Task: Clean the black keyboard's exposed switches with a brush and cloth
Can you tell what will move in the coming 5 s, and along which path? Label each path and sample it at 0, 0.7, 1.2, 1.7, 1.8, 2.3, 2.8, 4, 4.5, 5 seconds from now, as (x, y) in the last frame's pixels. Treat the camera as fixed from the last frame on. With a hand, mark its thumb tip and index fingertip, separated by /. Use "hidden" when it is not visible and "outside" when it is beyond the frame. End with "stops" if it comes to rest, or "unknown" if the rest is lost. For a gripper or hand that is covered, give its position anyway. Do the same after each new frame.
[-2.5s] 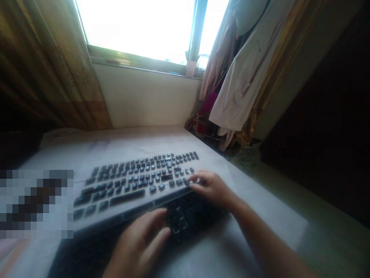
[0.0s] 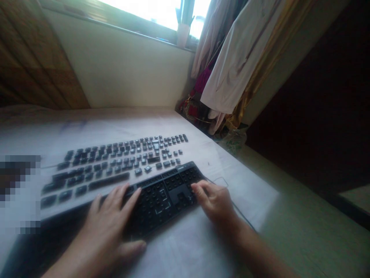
wire keycap puller with black handle: (205, 189) (207, 186) (194, 185) (200, 187) (201, 186) (202, 184) (172, 202) (163, 202) (190, 153) (186, 154)
small black keycap: hidden hidden hidden hidden hidden (183, 197) (153, 209) (152, 206) (186, 159) (182, 161)
left hand: (136, 237)/(137, 192) (136, 239)/(136, 191) (138, 237)/(138, 191) (137, 237)/(137, 191) (137, 236)/(137, 191) (142, 236)/(143, 192) (156, 217)/(160, 211) (153, 206)/(157, 196) (139, 234)/(147, 189) (135, 233)/(144, 190)
right hand: (193, 184)/(192, 196) (196, 197)/(194, 199) (189, 198)/(186, 200) (190, 198)/(191, 201) (189, 197)/(191, 200) (191, 189)/(188, 192) (156, 209)/(153, 213) (151, 205)/(149, 200) (183, 157)/(183, 154) (179, 160)/(178, 156)

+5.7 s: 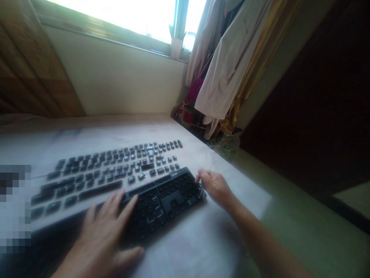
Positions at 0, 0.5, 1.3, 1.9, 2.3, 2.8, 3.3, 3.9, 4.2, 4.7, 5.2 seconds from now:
wire keycap puller with black handle: (202, 179) (203, 187) (212, 186) (180, 237) (181, 224) (177, 227) (194, 160) (199, 157) (215, 167) (211, 184) (208, 187)
wide black keycap: hidden hidden hidden (155, 229) (161, 214) (155, 218) (183, 162) stops
left hand: (134, 245)/(133, 198) (134, 244)/(133, 199) (134, 242)/(134, 199) (160, 233)/(155, 248) (152, 224)/(144, 246) (152, 223)/(146, 244) (139, 238)/(144, 199) (137, 240)/(140, 200) (137, 239)/(138, 200) (139, 238)/(136, 201) (140, 238)/(138, 200)
right hand: (198, 169)/(195, 184) (194, 184)/(194, 194) (206, 180)/(197, 195) (164, 235)/(158, 238) (166, 212)/(157, 207) (161, 227)/(160, 231) (184, 160)/(186, 161) (188, 157)/(187, 154) (202, 166)/(200, 176) (201, 185)/(200, 191) (195, 184)/(199, 196)

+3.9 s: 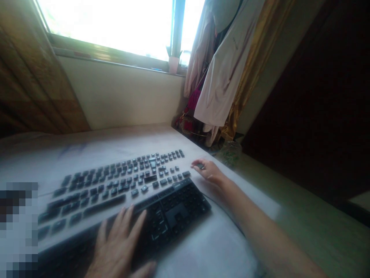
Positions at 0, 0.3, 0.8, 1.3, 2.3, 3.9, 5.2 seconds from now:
wire keycap puller with black handle: (201, 166) (217, 177) (214, 195) (211, 198) (212, 211) (202, 159) (215, 202)
right hand: (190, 167)/(189, 164) (204, 176)/(202, 186) (204, 196)/(204, 202) (198, 196)/(203, 207) (203, 215)/(198, 208) (193, 162)/(193, 160) (207, 204)/(205, 204)

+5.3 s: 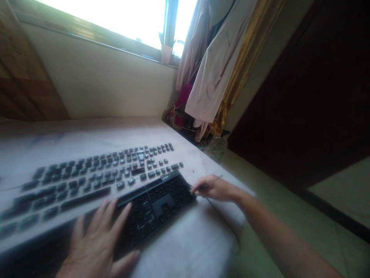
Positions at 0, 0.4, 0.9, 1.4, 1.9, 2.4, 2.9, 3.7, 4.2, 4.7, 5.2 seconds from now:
wire keycap puller with black handle: (201, 192) (197, 189) (198, 188) (201, 193) (199, 213) (158, 246) (149, 223) (189, 161) (195, 159) (190, 183) (184, 200)
long black keycap: hidden hidden hidden hidden (179, 204) (138, 219) (134, 217) (185, 162) stops
left hand: (128, 245)/(126, 208) (130, 245)/(127, 207) (132, 245)/(128, 206) (132, 246)/(129, 207) (139, 239)/(136, 206) (130, 217)/(132, 219) (128, 215)/(128, 217) (118, 216)/(121, 209) (113, 217)/(116, 207) (70, 276)/(71, 233) outside
right hand: (194, 195)/(191, 195) (192, 194)/(189, 198) (193, 193)/(193, 195) (193, 194)/(198, 197) (183, 209)/(184, 215) (142, 232)/(148, 242) (138, 228)/(140, 221) (186, 164)/(188, 161) (188, 165)/(189, 161) (184, 186)/(185, 181) (177, 202)/(177, 201)

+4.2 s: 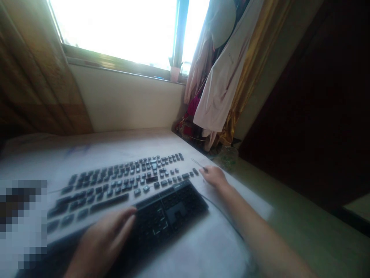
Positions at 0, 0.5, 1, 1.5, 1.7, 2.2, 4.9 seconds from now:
wire keycap puller with black handle: (205, 169) (201, 193) (196, 209) (184, 231) (187, 231) (185, 238) hidden
smartphone: (13, 204) (13, 204) (13, 204) (13, 204) (13, 204) (13, 204) outside
left hand: (133, 221)/(134, 213) (98, 273)/(98, 234) outside outside outside unknown
right hand: (198, 175)/(199, 171) (195, 196)/(196, 191) (189, 211)/(189, 211) (174, 235)/(173, 221) (175, 237)/(175, 222) (175, 242)/(174, 227) unknown

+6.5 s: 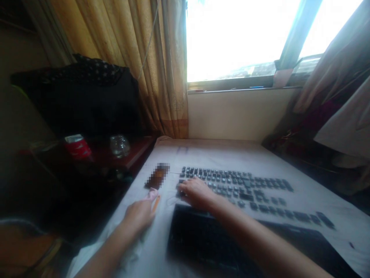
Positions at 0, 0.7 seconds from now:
small orange-handled brush: (155, 205) (162, 201)
left hand: (157, 211)/(153, 201) (168, 197)/(163, 208)
right hand: (182, 198)/(181, 196) (171, 210)/(163, 194)

